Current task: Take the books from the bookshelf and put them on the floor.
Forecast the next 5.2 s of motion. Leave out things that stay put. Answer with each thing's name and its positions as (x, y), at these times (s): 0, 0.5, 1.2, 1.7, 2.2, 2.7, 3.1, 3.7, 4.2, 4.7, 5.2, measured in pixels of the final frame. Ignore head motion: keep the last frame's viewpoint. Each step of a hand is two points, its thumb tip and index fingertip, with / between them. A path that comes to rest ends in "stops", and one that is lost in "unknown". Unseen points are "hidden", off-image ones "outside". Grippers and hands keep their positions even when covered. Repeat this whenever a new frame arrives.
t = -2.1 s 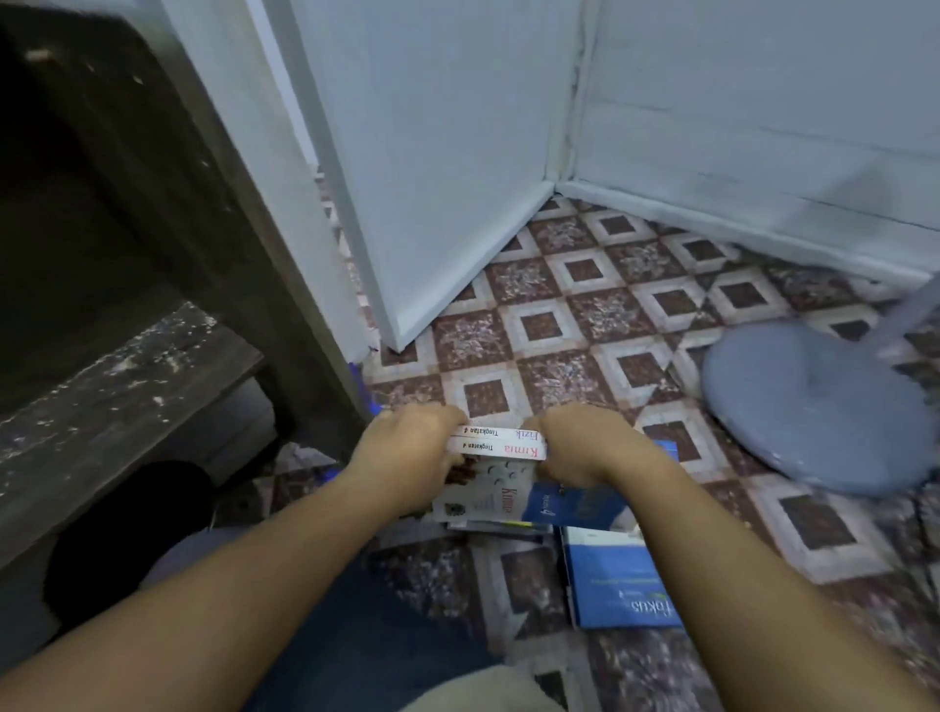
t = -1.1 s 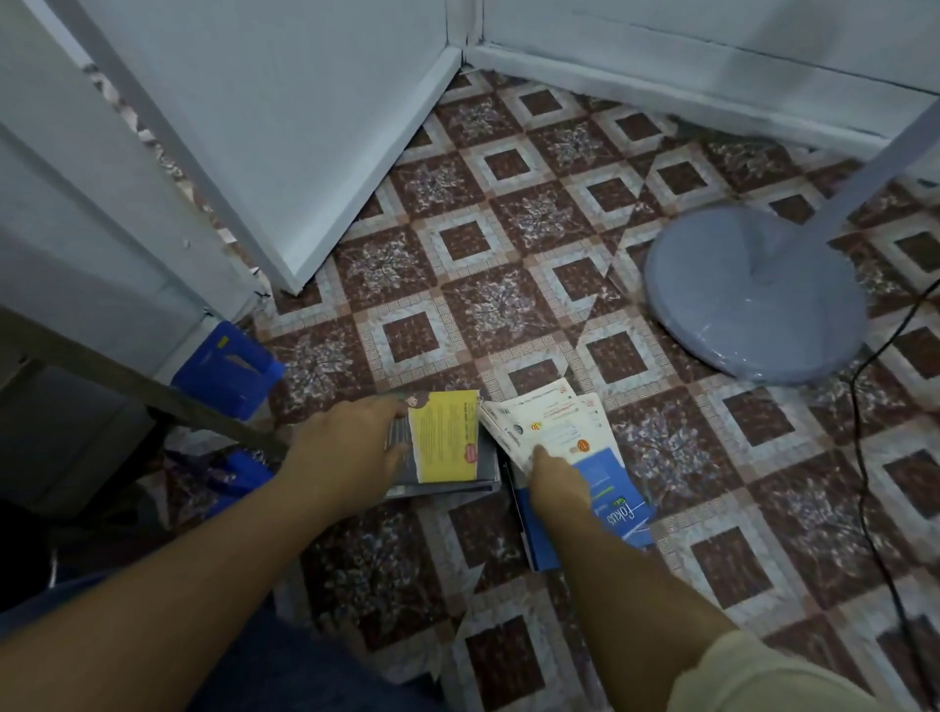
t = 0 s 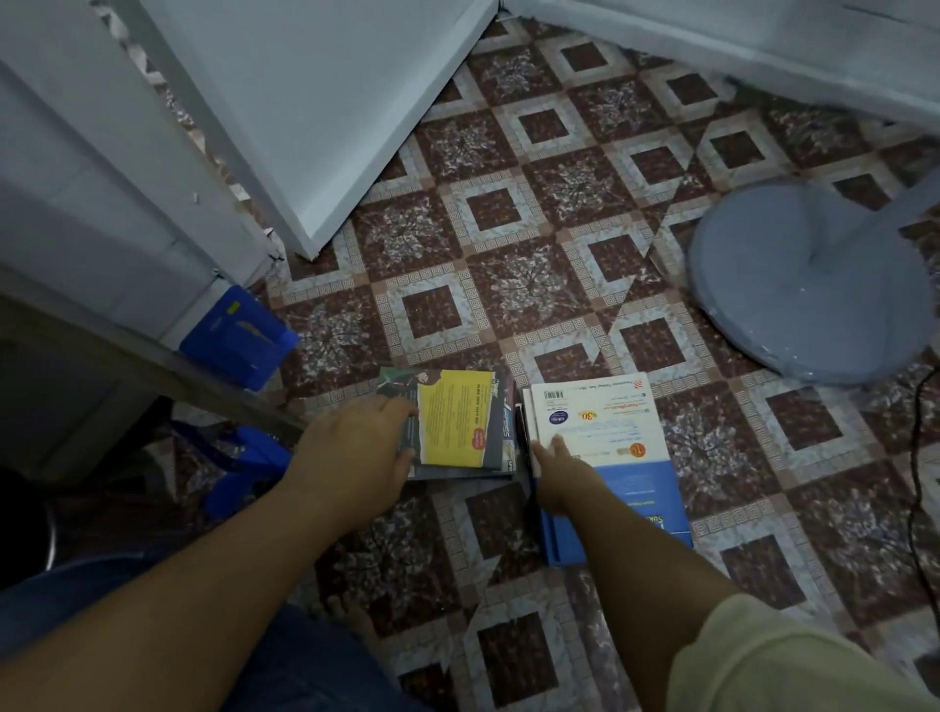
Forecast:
small Bahasa Melayu books with yellow and dark blue covers: hidden hidden outside outside outside outside outside hidden outside outside (353, 470)
left hand: (421, 435)/(421, 388) (340, 399)/(340, 341) unknown
right hand: (552, 488)/(538, 437) (448, 391)/(451, 369) unknown

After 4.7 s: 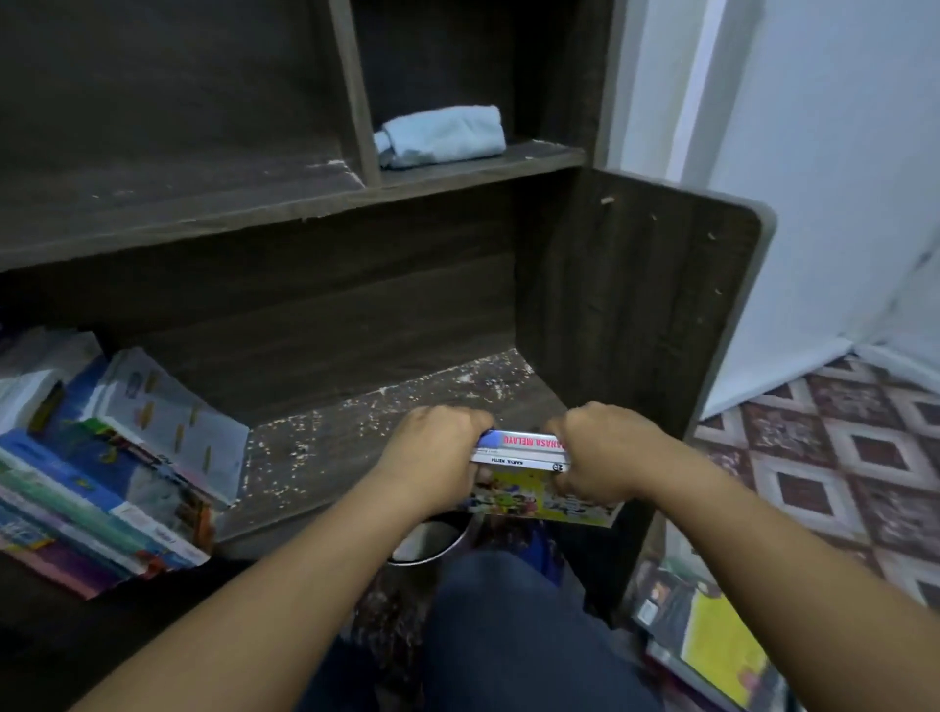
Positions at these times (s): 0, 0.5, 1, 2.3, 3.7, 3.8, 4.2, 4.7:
small Bahasa Melayu books with yellow and dark blue covers: (529, 477) (737, 600) (749, 593) (744, 611) hidden hidden hidden hidden
small SPM books with pale grey covers: (169, 429) (169, 429) (169, 429) (169, 429) (169, 429) (169, 429) (153, 443) (175, 429)
left hand: (486, 459)/(496, 431) (713, 570)/(713, 552) (712, 564)/(712, 549) (707, 580)/(700, 561) (93, 482)/outside (76, 484)/outside (29, 490)/outside (40, 488)/outside
right hand: (548, 477)/(549, 448) (775, 601)/(762, 573) (804, 615)/(768, 570) (743, 622)/(735, 590) (189, 451)/(175, 423) (173, 447)/(149, 422) (142, 435)/(71, 391) (182, 404)/(122, 381)

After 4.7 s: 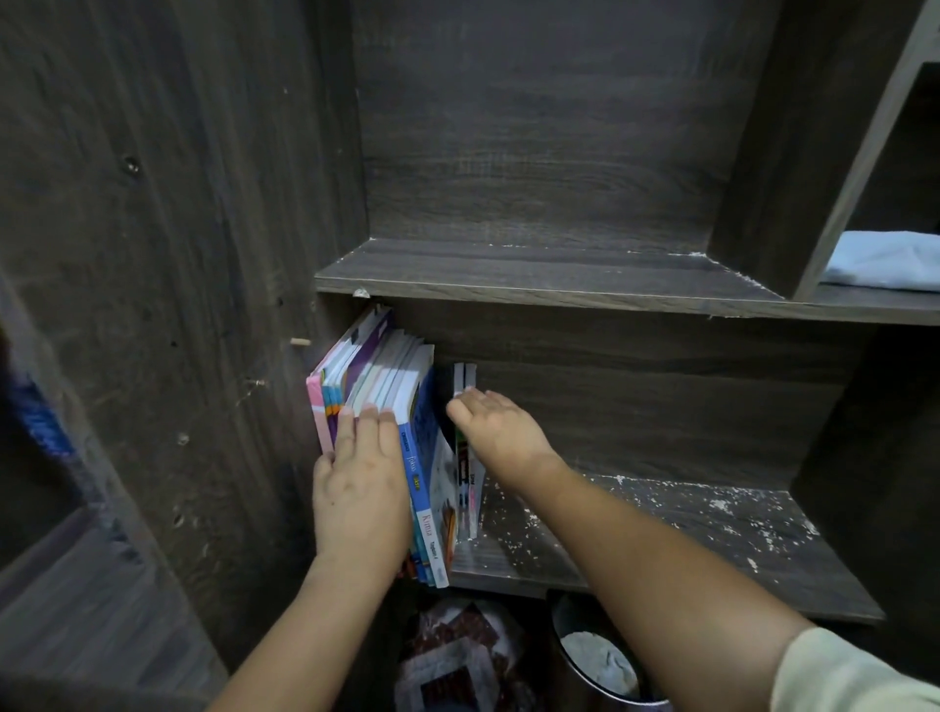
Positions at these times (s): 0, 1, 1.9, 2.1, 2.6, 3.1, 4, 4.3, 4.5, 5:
small SPM books with pale grey covers: (467, 452) (759, 545) outside outside outside outside outside stops
left hand: (397, 475)/(386, 402) (648, 522)/(647, 496) outside outside outside outside outside/(925, 615) (738, 541)/(701, 481) (587, 494)/(559, 438) (414, 460)/(385, 406)
right hand: (486, 434)/(451, 397) (811, 534)/(822, 502) outside outside outside outside outside (866, 601)/(832, 557) (709, 532)/(682, 498) (505, 468)/(486, 443)

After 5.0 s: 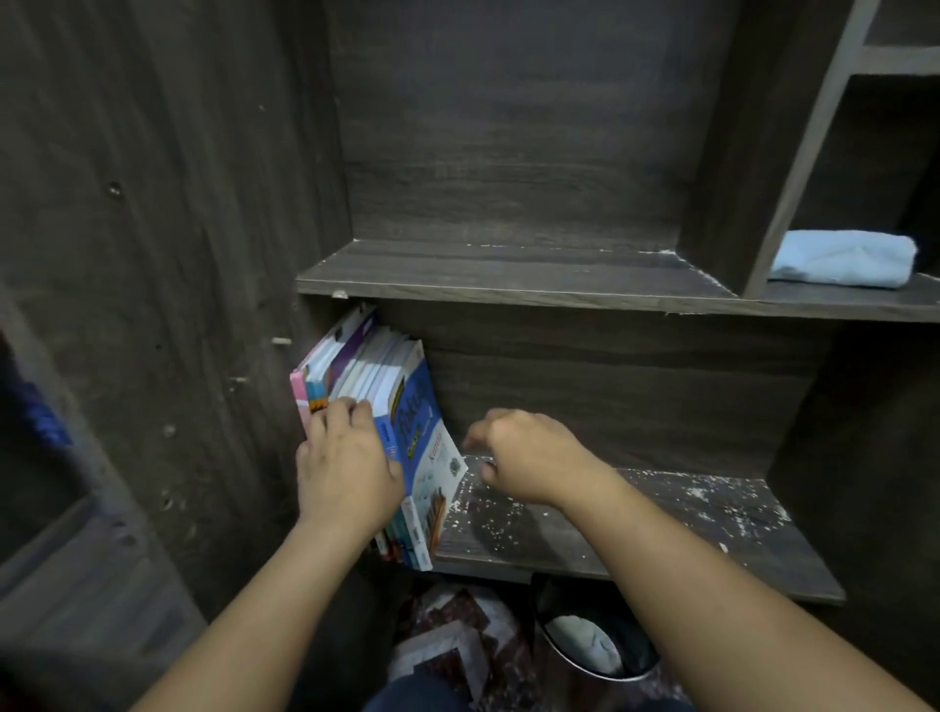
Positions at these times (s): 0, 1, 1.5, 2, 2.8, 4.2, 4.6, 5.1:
blue Kimia textbook and teal-white PBD workbook: (420, 452) (431, 445) (438, 436) (545, 456) outside outside outside outside
left hand: (392, 450)/(365, 400) (425, 485)/(399, 416) (452, 503)/(433, 448) (471, 487)/(489, 440) (864, 640)/(883, 624) outside outside outside
right hand: (477, 457)/(461, 434) (472, 417)/(413, 368) (472, 423)/(444, 404) (617, 406)/(597, 373) outside outside outside outside

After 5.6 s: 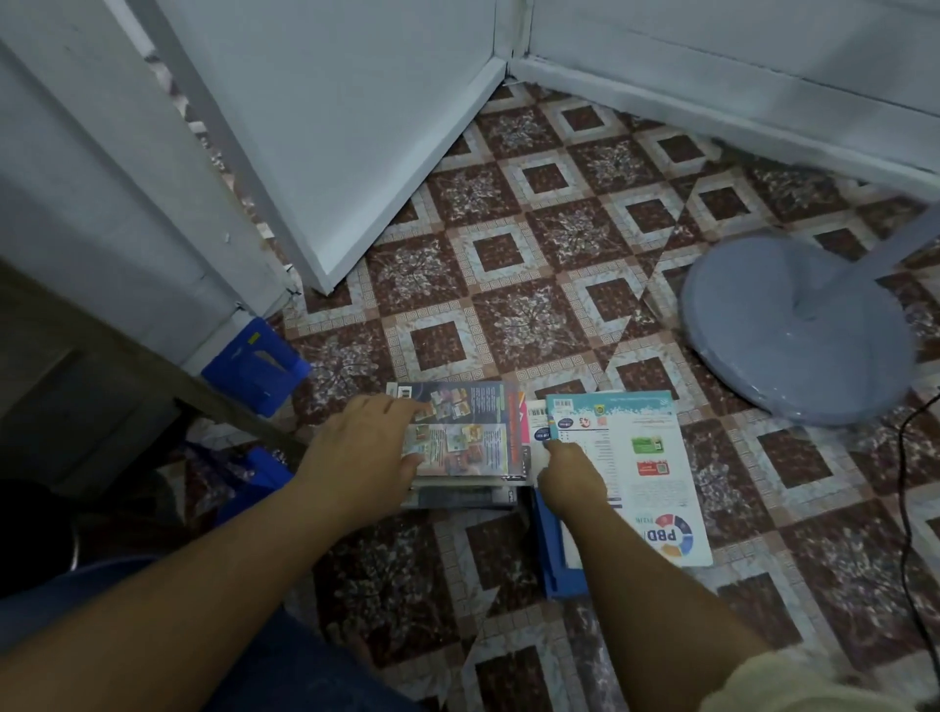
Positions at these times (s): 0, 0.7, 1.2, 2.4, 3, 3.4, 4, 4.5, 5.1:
blue Kimia textbook and teal-white PBD workbook: (627, 477) (617, 513) stops
left hand: (432, 442)/(427, 386) (87, 465)/(77, 383) unknown
right hand: (549, 474)/(548, 444) (197, 416)/(180, 370) unknown

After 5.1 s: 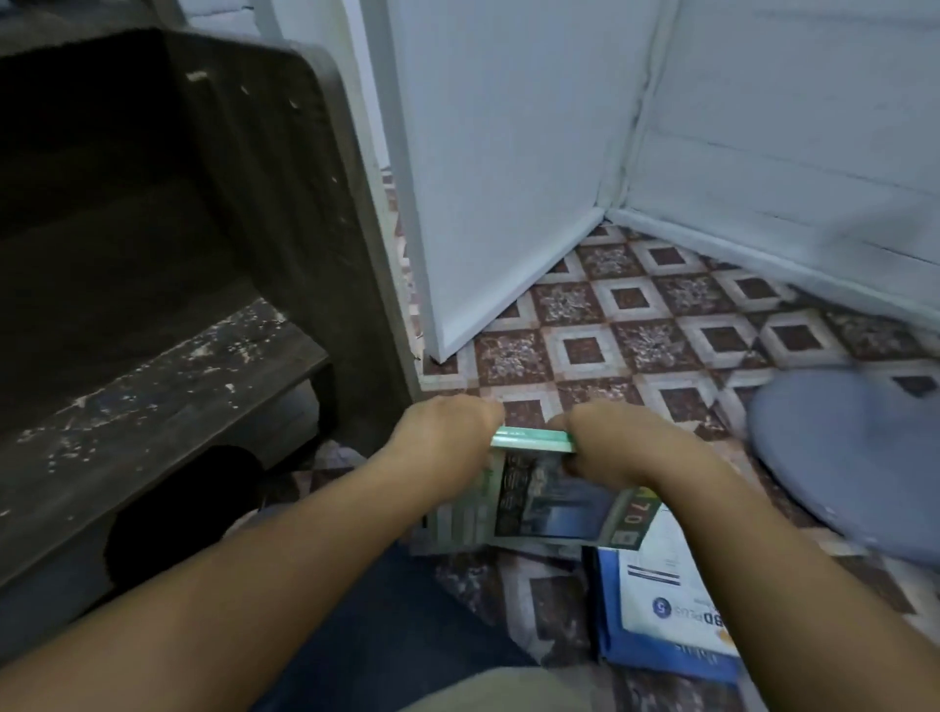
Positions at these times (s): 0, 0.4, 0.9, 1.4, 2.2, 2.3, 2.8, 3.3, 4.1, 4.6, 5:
green textbooks: (532, 492) (579, 398) (566, 468) (573, 457) stops
pink Matematik Tambahan book and teal book: outside outside outside outside outside outside outside outside outside (132, 420) (367, 440)
left hand: (488, 441)/(487, 429) (512, 420)/(509, 397) (501, 441)/(495, 412) (500, 438)/(495, 411) (41, 511)/(13, 486) outside outside outside outside outside (230, 443)/(212, 430)
right hand: (568, 454)/(552, 450) (602, 403)/(563, 377) (584, 526)/(550, 489) (542, 475)/(531, 451) (133, 465)/(137, 431) (15, 499)/(9, 460) outside outside outside (3, 425)/outside (368, 394)/(381, 366)

